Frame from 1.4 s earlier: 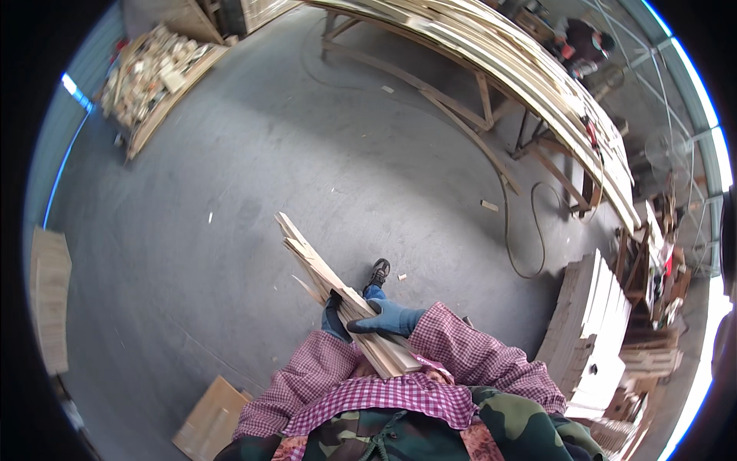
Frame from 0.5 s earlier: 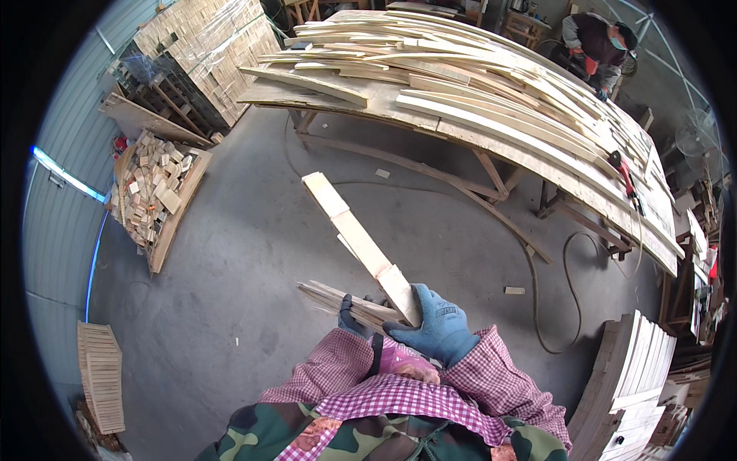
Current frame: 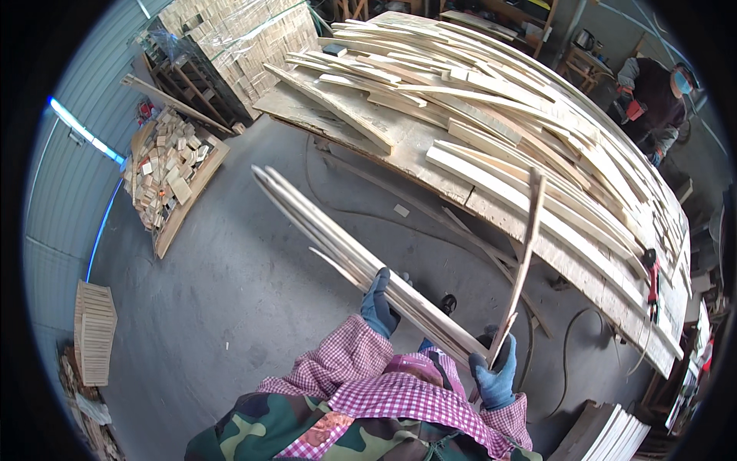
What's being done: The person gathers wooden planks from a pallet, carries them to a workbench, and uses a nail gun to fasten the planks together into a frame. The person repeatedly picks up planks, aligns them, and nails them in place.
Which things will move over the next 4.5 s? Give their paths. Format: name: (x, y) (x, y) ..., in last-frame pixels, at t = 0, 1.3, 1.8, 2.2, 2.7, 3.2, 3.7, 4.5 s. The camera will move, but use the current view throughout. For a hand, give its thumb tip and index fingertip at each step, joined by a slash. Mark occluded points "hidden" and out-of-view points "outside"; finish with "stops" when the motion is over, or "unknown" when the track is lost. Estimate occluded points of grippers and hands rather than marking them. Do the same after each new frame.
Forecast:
bundle of long wooden slats: (371, 272) (395, 147) (412, 118) (412, 118) (412, 118) hidden hidden hidden
short reddish wooden strips: (524, 265) (514, 141) (444, 119) (311, 205) (236, 362) (180, 367) (160, 402) (122, 415)
pointed wood scrap: (341, 270) hidden (386, 124) (271, 243) (187, 404) (147, 407) (146, 441) (153, 449)
left hand: (384, 270)/(395, 274) (417, 158)/(417, 177) (412, 129)/(419, 134) (281, 230)/(297, 221) (179, 384)/(191, 372) (144, 388)/(152, 383) (139, 427)/(145, 423) (144, 437)/(147, 433)
right hand: (471, 359)/(493, 332) (506, 184)/(515, 179) (476, 143)/(464, 161) (380, 215)/(370, 227) (277, 353)/(276, 351) (196, 352)/(201, 354) (161, 386)/(174, 392) (129, 409)/(131, 410)

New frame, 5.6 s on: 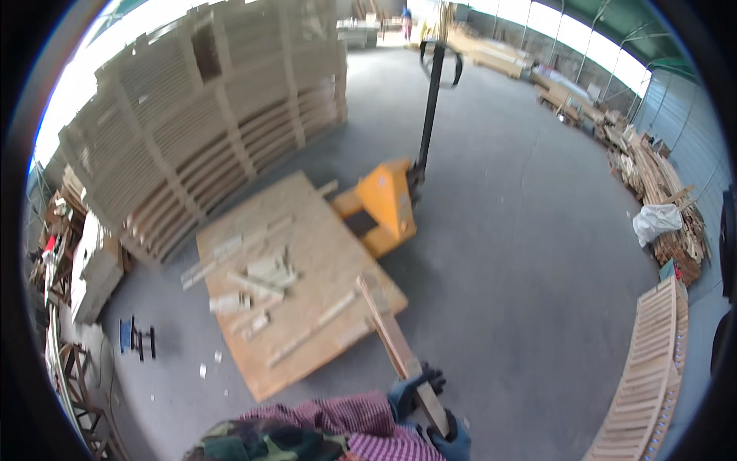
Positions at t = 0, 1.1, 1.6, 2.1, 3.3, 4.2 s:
short reddish wooden strips: (401, 352) (553, 202) (487, 133) hidden hidden hidden
left hand: (428, 370)/(429, 364) (503, 186)/(498, 188) (467, 153)/(465, 154) (454, 114)/(454, 120) (426, 74)/(426, 77) (414, 54)/(414, 56)
right hand: (428, 429)/(445, 409) (553, 225)/(553, 226) (504, 146)/(503, 143) (517, 162)/(520, 167) (469, 99)/(471, 102) (449, 75)/(452, 78)

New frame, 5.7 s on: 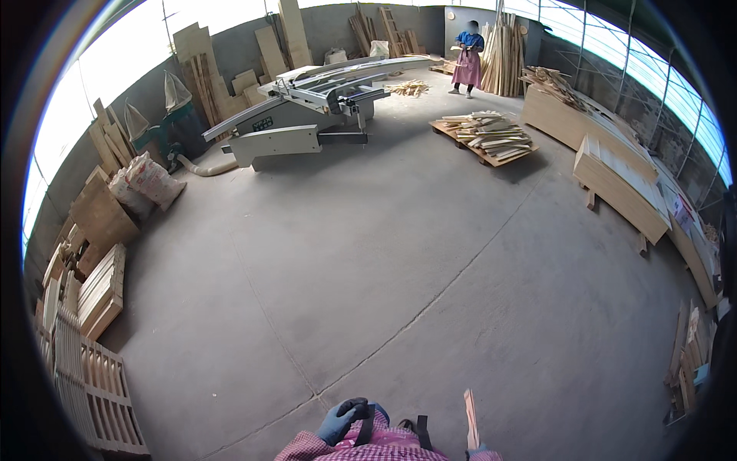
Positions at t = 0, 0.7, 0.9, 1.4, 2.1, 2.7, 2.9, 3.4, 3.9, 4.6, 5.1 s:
short reddish wooden strips: (471, 421) (502, 321) (491, 257) (459, 150) (482, 163) (441, 103) (464, 112) (449, 94) (408, 62) (396, 52) hidden
left hand: (356, 409)/(362, 403) (396, 212)/(397, 216) (411, 198)/(412, 202) (414, 153)/(414, 158) (419, 111)/(420, 114) (397, 93)/(396, 95) (393, 84)/(393, 86) (398, 73)/(398, 74) (386, 68)/(385, 69) (379, 64)/(378, 66) (380, 62)/(381, 64)
right hand: (464, 447)/(472, 441) (498, 327)/(502, 330) (496, 301)/(501, 305) (468, 163)/(475, 164) (480, 161)/(484, 168) (446, 107)/(451, 109) (464, 113)/(469, 115) (445, 95)/(445, 97) (410, 62)/(409, 65) (397, 52)/(398, 55) (404, 65)/(405, 67)

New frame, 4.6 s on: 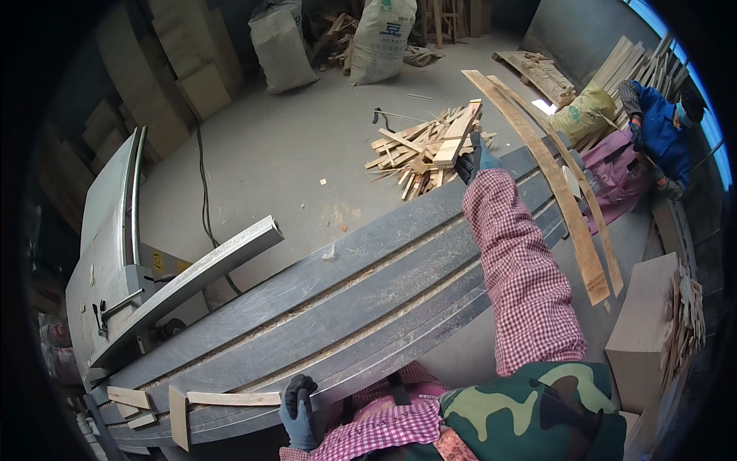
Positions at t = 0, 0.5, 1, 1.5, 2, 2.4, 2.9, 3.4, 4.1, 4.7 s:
left hand: (301, 392)/(300, 380) (313, 369)/(320, 356) outside outside outside outside outside outside outside unknown
right hand: (469, 142)/(468, 154) (454, 394)/(458, 383) outside outside outside outside outside outside unknown

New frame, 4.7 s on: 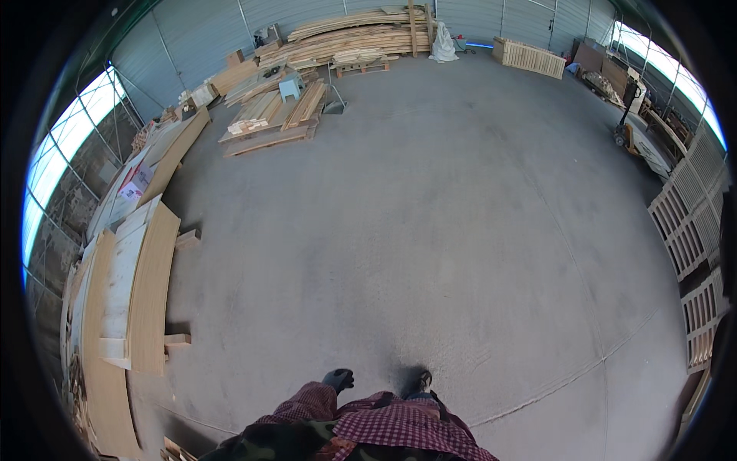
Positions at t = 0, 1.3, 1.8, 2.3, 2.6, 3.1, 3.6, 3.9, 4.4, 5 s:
left hand: (350, 370)/(354, 370) (484, 175)/(483, 178) (514, 130)/(514, 132) (540, 129)/(539, 131) (561, 129)/(560, 131) (587, 119)/(585, 122) (596, 127)/(596, 128) (608, 127)/(608, 127) (624, 131)/(624, 131) (634, 133)/(634, 133)
right hand: (476, 444)/(471, 446) (562, 206)/(561, 210) (581, 207)/(580, 210) (594, 158)/(595, 163) (620, 159)/(620, 160) (623, 191)/(621, 190) (651, 152)/(651, 154) (649, 172)/(648, 170) (658, 182)/(657, 181) (659, 164)/(660, 168)

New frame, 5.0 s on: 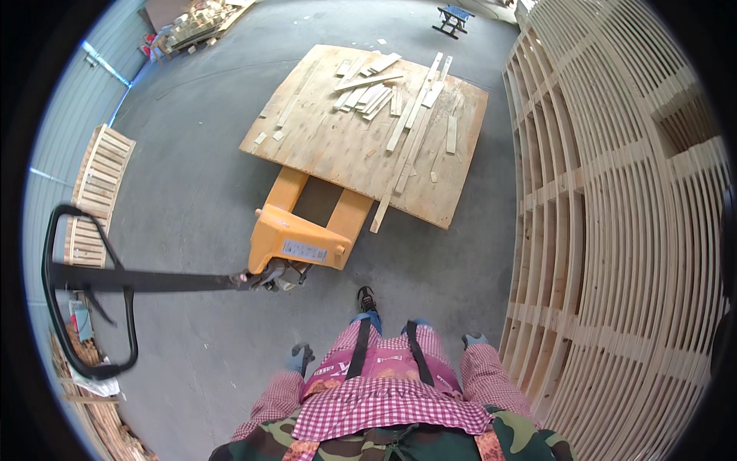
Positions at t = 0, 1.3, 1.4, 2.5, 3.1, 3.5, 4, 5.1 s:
pair of long wooden planks: (403, 164) (401, 168) (403, 168) (500, 181) (553, 173) (553, 117) (507, 36) (512, 15)
left hand: (308, 346)/(307, 346) (355, 283)/(377, 275) (355, 284)/(377, 277) (468, 225)/(480, 231) (545, 204)/(538, 211) (560, 148)/(553, 163) (472, 55)/(469, 62) (474, 70)/(473, 75)
right hand: (464, 336)/(471, 333) (393, 194)/(420, 191) (396, 194)/(422, 194) (520, 306)/(508, 291) (582, 272)/(577, 272) (612, 219)/(614, 213) (556, 122)/(548, 104) (523, 28)/(514, 25)

